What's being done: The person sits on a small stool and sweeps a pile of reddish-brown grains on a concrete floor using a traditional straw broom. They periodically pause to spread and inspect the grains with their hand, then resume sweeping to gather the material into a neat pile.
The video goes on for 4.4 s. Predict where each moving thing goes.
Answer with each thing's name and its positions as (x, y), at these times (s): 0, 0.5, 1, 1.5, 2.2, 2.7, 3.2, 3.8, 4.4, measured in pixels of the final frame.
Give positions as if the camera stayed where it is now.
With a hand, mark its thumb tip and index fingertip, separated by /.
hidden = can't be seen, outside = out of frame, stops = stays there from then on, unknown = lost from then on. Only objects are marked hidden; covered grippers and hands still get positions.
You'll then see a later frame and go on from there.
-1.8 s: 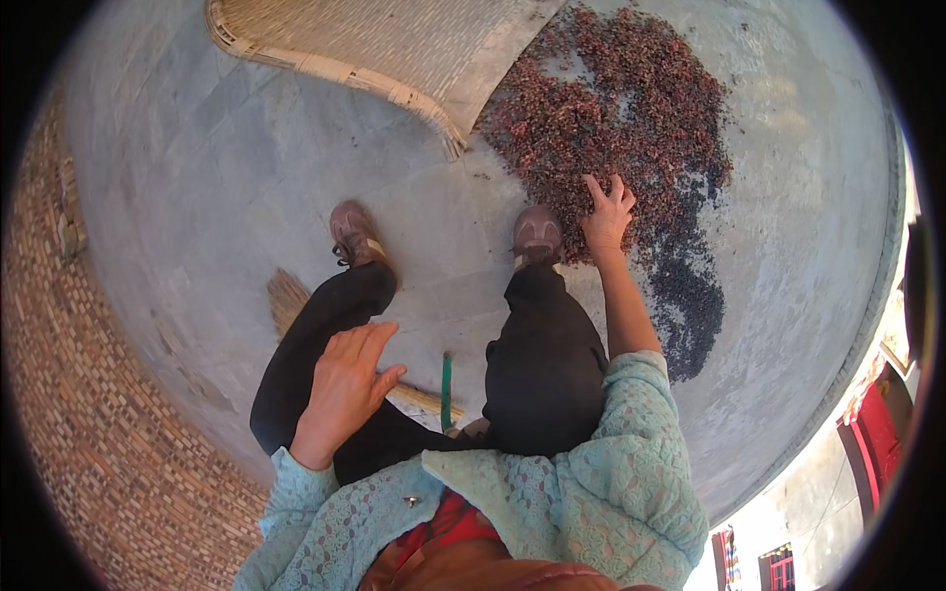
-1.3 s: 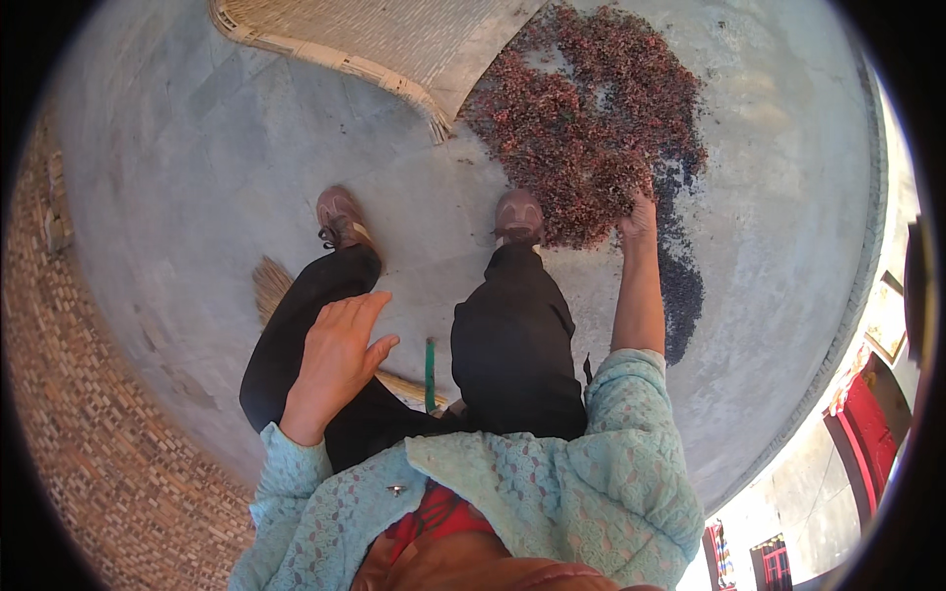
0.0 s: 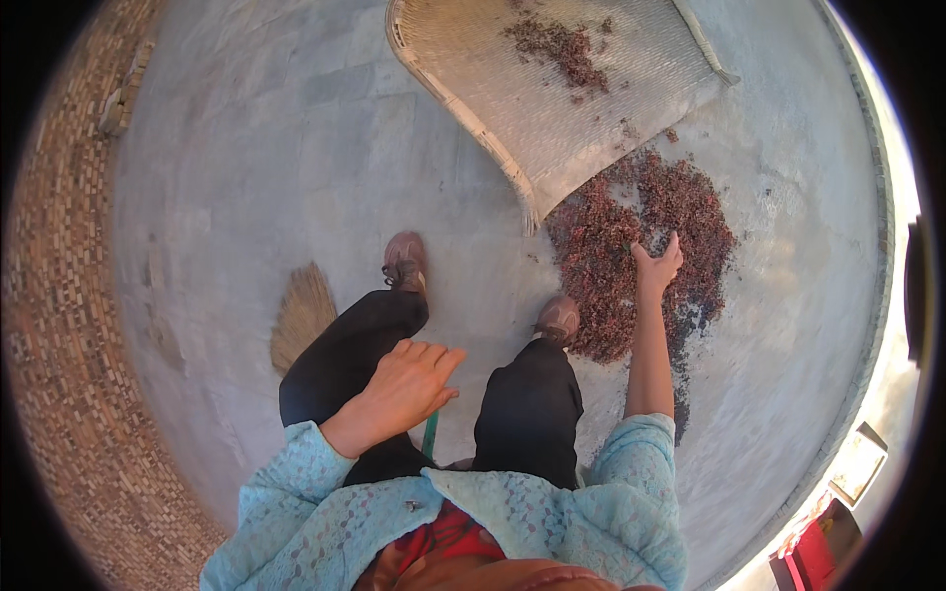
right hand: (629, 245)/(672, 231) (591, 328)/(632, 306) (584, 245)/(624, 206) (582, 282)/(589, 249) (654, 293)/(672, 280) (657, 303)/(668, 281) (608, 289)/(661, 265) (594, 268)/(600, 246) (652, 289)/(667, 280)

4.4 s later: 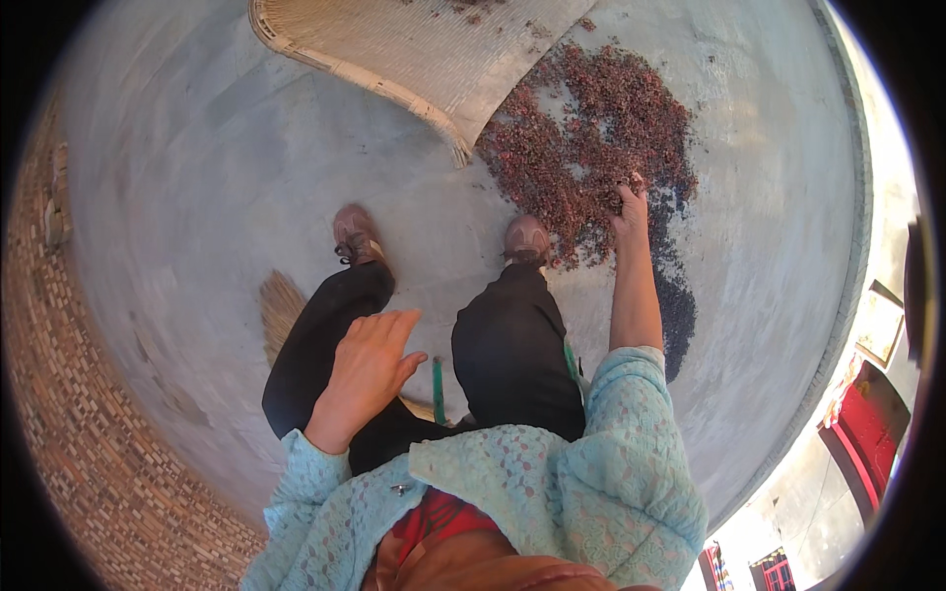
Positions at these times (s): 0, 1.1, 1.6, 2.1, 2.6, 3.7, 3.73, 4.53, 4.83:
left hand: (421, 359)/(417, 315) (419, 362)/(413, 319) (418, 361)/(415, 315) (415, 360)/(412, 315) (414, 360)/(410, 317) (430, 345)/(424, 308) (428, 346)/(422, 308) (434, 335)/(426, 303) (432, 319)/(424, 285)
right hand: (616, 184)/(629, 171) (546, 219)/(594, 181) (534, 170)/(548, 134) (505, 191)/(514, 139) (537, 200)/(533, 179) (611, 140)/(611, 131) (604, 125)/(605, 117) (590, 212)/(586, 199) (610, 249)/(607, 236)

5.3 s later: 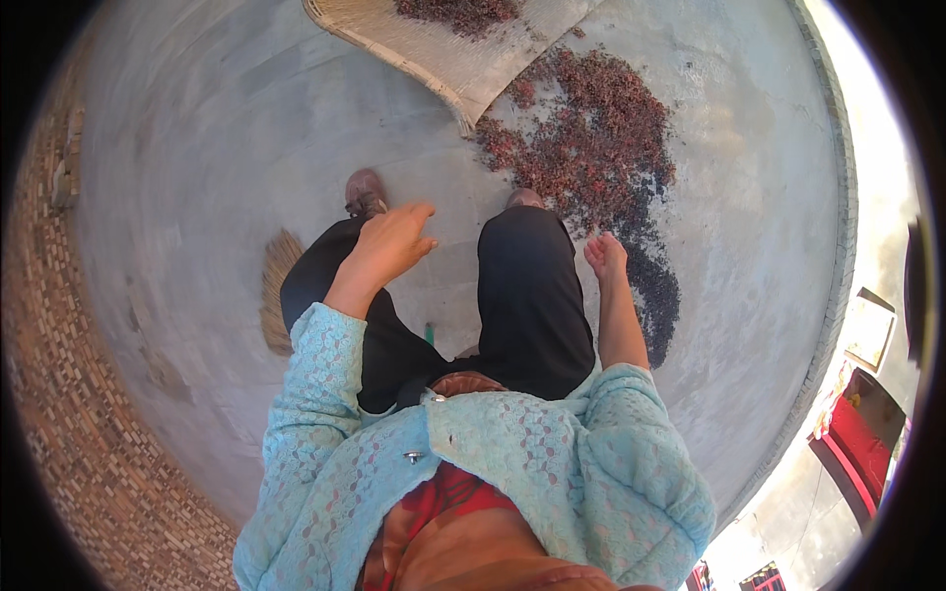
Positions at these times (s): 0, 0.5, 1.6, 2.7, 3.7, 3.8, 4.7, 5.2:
pile of reddish-brown grains: (588, 142) (588, 142) (577, 140) (586, 151) (569, 141) stops
left hand: (431, 243)/(429, 212) (431, 260)/(436, 224) (377, 206)/(361, 172) (438, 208)/(378, 174) (440, 206)/(381, 171) stops
right hand: (601, 234)/(603, 230) (556, 199)/(589, 194) (570, 152)/(583, 133) (634, 97)/(651, 106) (554, 119)/(563, 99) (542, 132)/(551, 106) (513, 139)/(534, 98) (570, 124)/(585, 106)

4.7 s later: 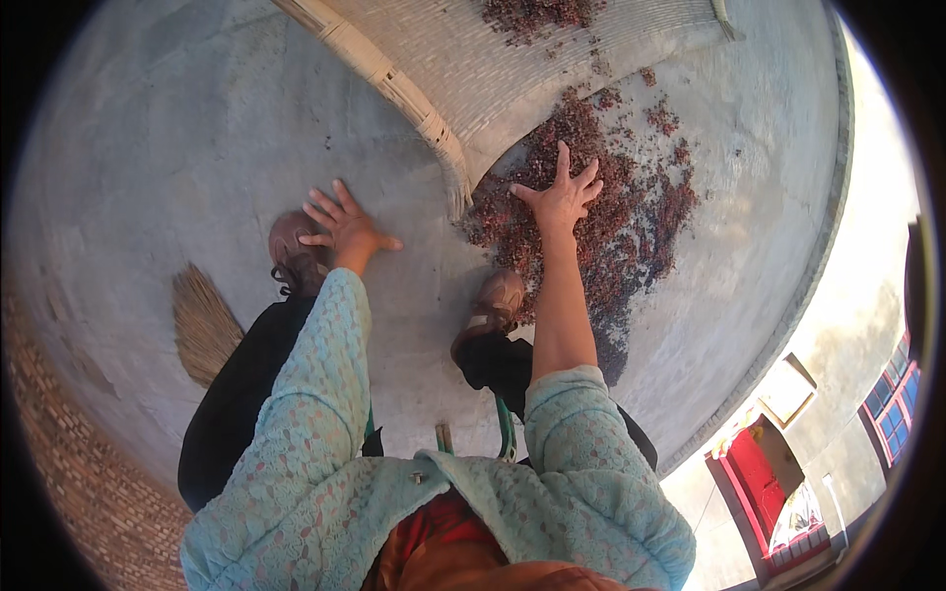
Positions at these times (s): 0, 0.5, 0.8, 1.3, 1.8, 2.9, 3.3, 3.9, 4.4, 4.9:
pile of reddish-brown grains: (576, 204) (579, 204) (584, 208) (590, 187) (575, 209) (588, 227) (581, 229) (586, 228) (543, 223) (574, 224)
right hand: (514, 193)/(561, 146) (593, 201)/(620, 182) (617, 236)/(621, 217) (655, 146)/(656, 123) (624, 79)/(657, 76) (507, 209)/(527, 181) (549, 227)/(577, 195) (610, 209)/(630, 195) outside (618, 198)/(648, 207)

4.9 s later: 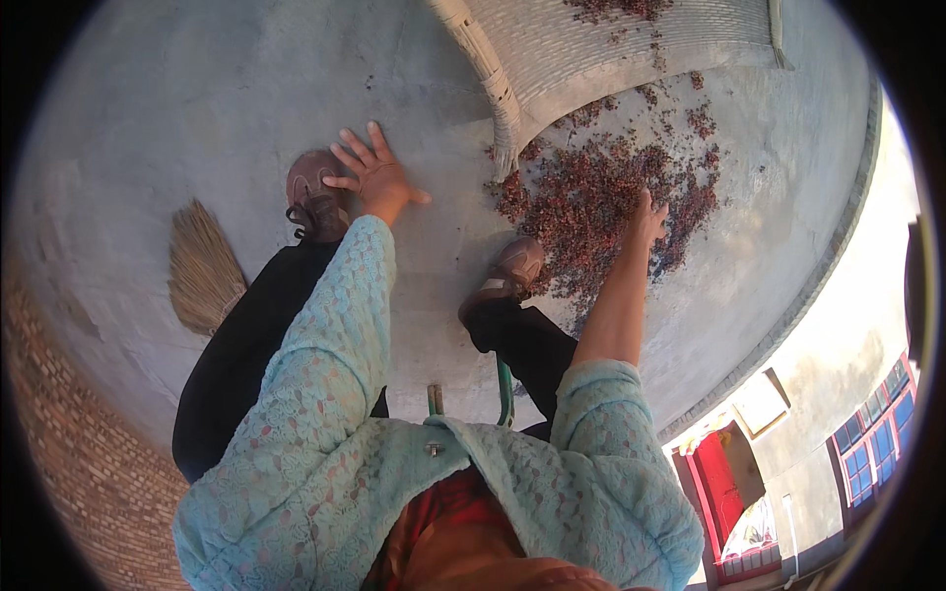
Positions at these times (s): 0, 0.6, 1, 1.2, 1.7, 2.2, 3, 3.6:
pile of reddish-brown grains: (599, 204) (612, 207) (604, 200) (610, 200) (617, 202) (619, 203) (596, 200) (604, 205)
right hand: (644, 187)/(670, 200) (557, 183)/(579, 172) (597, 193)/(616, 206) (562, 148)/(600, 151) (497, 207)/(540, 178) (561, 218)/(578, 198) (698, 5)/(739, 28) (605, 141)/(627, 141)

